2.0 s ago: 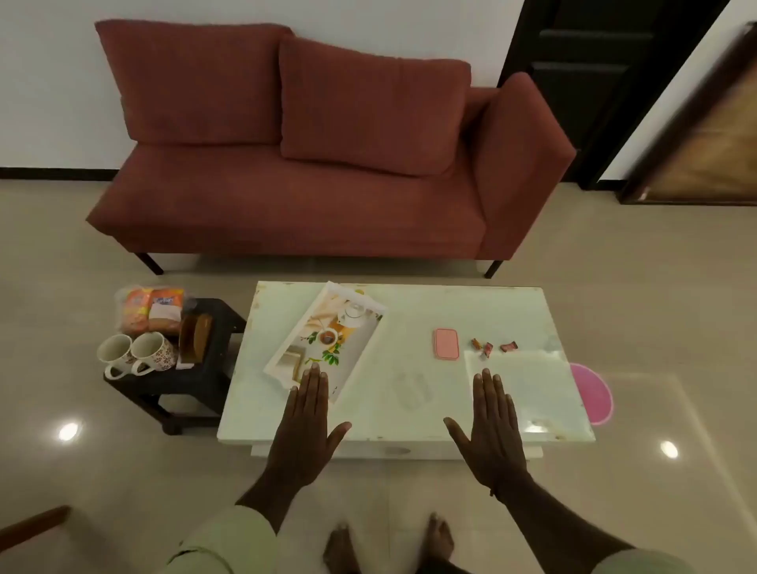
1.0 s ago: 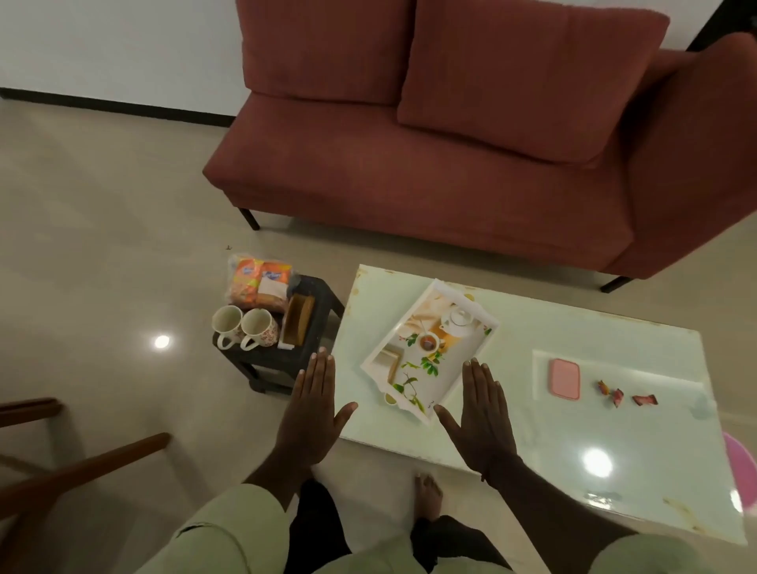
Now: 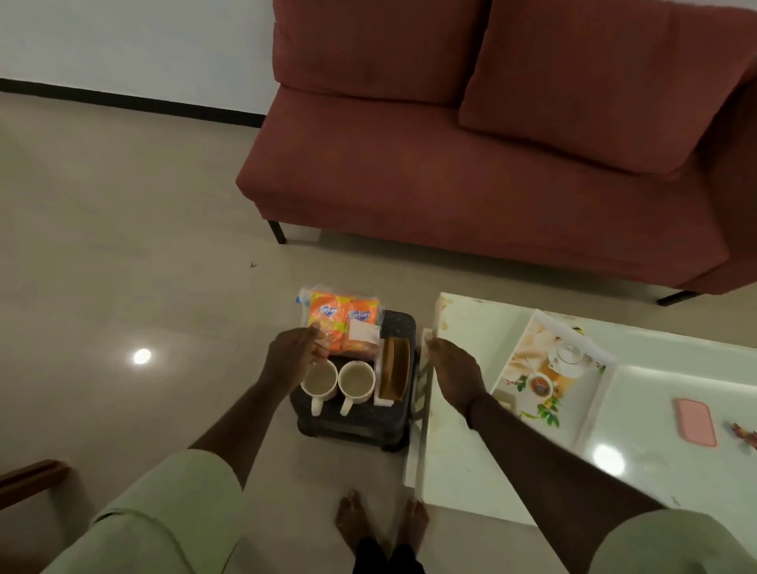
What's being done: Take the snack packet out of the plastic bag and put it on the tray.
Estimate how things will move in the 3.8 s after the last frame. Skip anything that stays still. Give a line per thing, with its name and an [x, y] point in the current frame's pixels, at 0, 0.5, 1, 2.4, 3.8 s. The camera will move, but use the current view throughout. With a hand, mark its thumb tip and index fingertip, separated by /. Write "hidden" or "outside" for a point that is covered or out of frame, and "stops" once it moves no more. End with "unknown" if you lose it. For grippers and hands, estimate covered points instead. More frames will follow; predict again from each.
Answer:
clear zip plastic bag: [342, 323] [342, 323] [338, 316] [749, 489] outside
left hand: [317, 327]/[324, 344] [306, 294]/[286, 300] [307, 301]/[310, 309] [718, 452]/[705, 431] outside
right hand: [430, 339]/[424, 353] [387, 295]/[384, 318] [367, 307]/[369, 314] outside outside

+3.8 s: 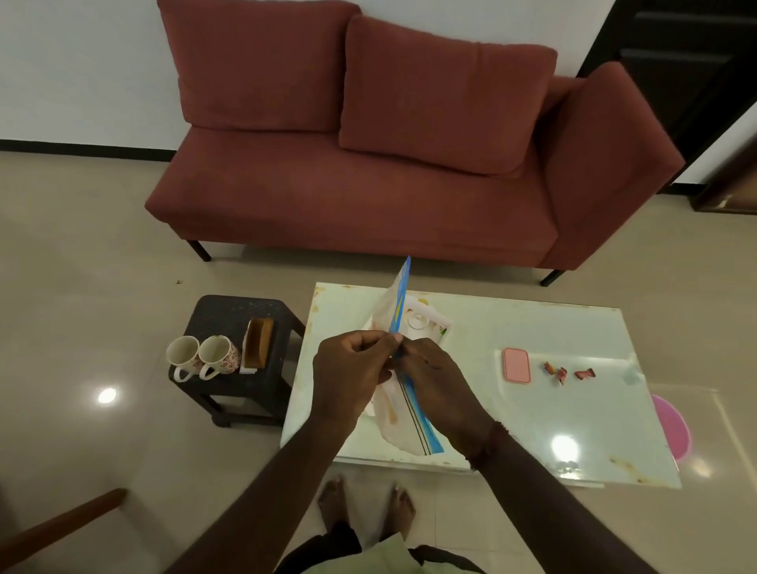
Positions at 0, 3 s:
clear zip plastic bag: [400, 373] [434, 362]
left hand: [398, 335]/[391, 333] [355, 340]/[384, 349]
right hand: [399, 350]/[387, 354] [357, 393]/[376, 347]

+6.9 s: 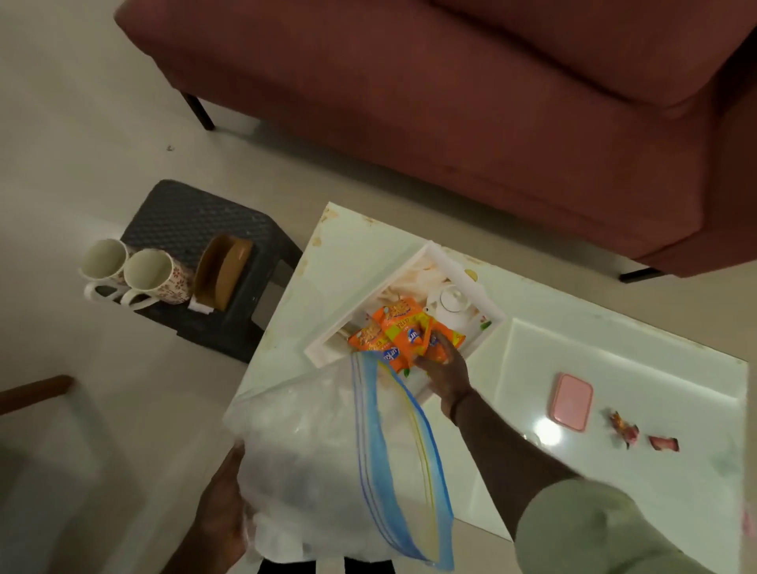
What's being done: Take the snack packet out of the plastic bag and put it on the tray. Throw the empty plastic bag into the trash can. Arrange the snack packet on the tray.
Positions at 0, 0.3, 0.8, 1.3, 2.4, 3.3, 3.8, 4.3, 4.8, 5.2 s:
clear zip plastic bag: [341, 462] [358, 444] [433, 496] outside outside outside [736, 524] [726, 514] stops
orange Kurkure snack packet: [405, 322] [396, 306] stops
orange Kurkure snack packet: [378, 344] [381, 347] [386, 352] [390, 357] stops
left hand: [250, 449]/[266, 441] [237, 438]/[279, 431] [293, 451]/[332, 428] outside outside outside outside outside outside outside
right hand: [409, 357]/[425, 330] [481, 395]/[454, 367] outside/[583, 561] outside outside outside outside outside outside outside

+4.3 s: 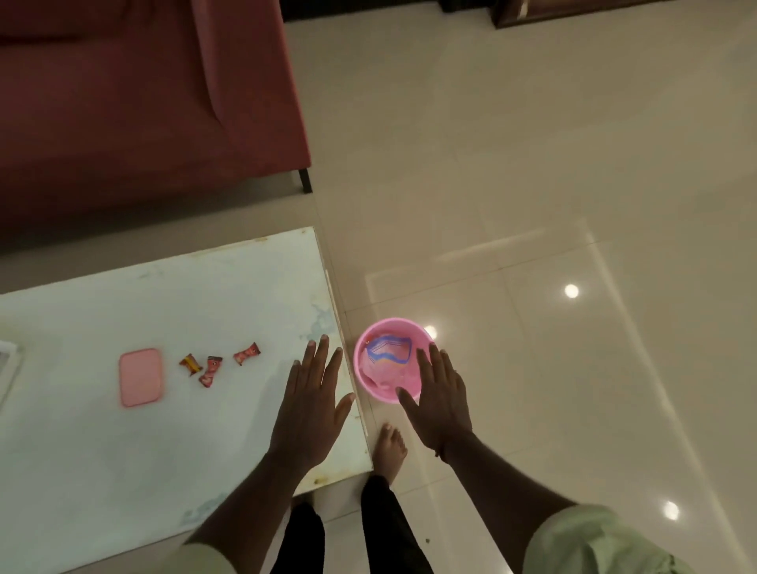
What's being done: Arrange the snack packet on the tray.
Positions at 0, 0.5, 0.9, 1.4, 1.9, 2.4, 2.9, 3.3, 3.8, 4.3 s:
left hand: [352, 398]/[334, 352] [246, 449]/[217, 383] [48, 540]/outside outside outside outside outside outside outside outside
right hand: [400, 388]/[424, 347] [335, 432]/[378, 364] [233, 489]/[273, 400] outside outside outside outside outside outside outside

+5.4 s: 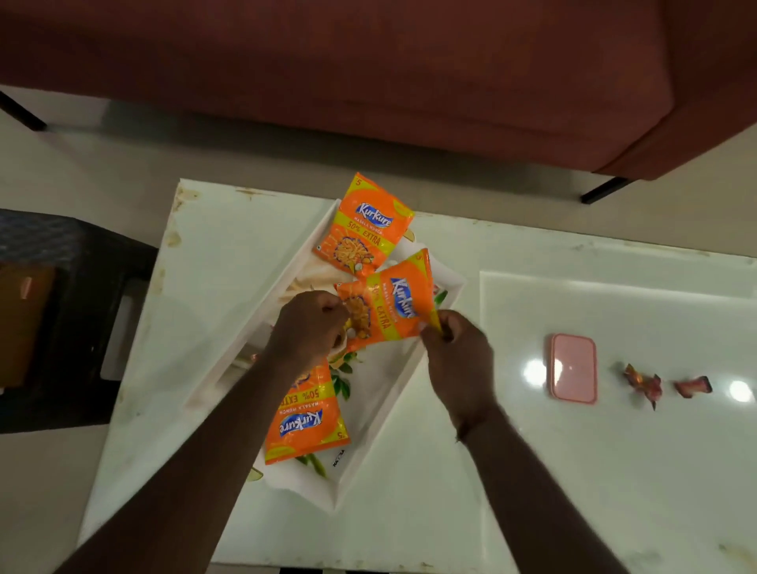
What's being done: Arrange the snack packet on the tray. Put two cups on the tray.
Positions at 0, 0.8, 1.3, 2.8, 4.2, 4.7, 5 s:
orange Kurkure snack packet: [388, 303] [424, 267] stops
orange Kurkure snack packet: [303, 414] [303, 414] [298, 401] [376, 274] stops
left hand: [343, 308]/[345, 324] [406, 311]/[404, 318] [253, 364]/[260, 355] [352, 317]/[357, 326] outside outside outside
right hand: [422, 322]/[419, 326] [462, 252]/[463, 244] [359, 443]/[358, 445] [403, 229]/[402, 227] outside/[8, 510] outside outside

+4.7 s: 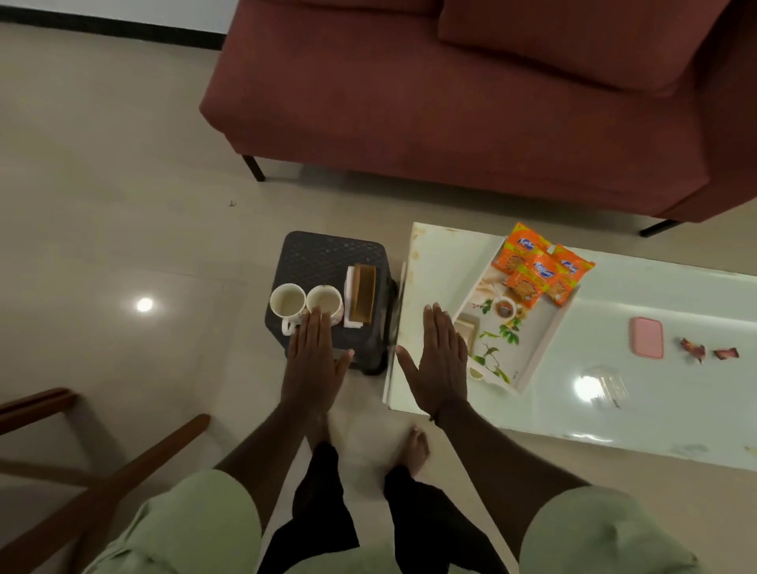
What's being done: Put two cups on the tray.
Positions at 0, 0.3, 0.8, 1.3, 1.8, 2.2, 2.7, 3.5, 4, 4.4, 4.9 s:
white patterned cup: [287, 302] [287, 302] [287, 302] [287, 300] [279, 308] [326, 322] [457, 319] [506, 295] [507, 293] stops
white cup with red floral pattern: [324, 304] [324, 304] [324, 304] [325, 302] [326, 316] [384, 344] [518, 357] [548, 325] [543, 316] stops
left hand: [351, 353]/[325, 314] [276, 331]/[282, 337] [286, 325]/[290, 330] [286, 321]/[292, 330] [277, 333]/[282, 342] [321, 351]/[322, 362] [442, 343]/[443, 357] [490, 315]/[491, 325] [494, 313]/[495, 322] [495, 305]/[495, 316] [485, 313]/[477, 298]
right hand: [400, 344]/[429, 308] [341, 326]/[349, 327] [327, 312]/[313, 327] [313, 319]/[302, 330] [316, 337]/[305, 347] [373, 371]/[361, 379] [504, 380]/[492, 391] [533, 344]/[524, 349] [526, 334]/[517, 337] [529, 329]/[521, 333] [522, 336]/[540, 340]

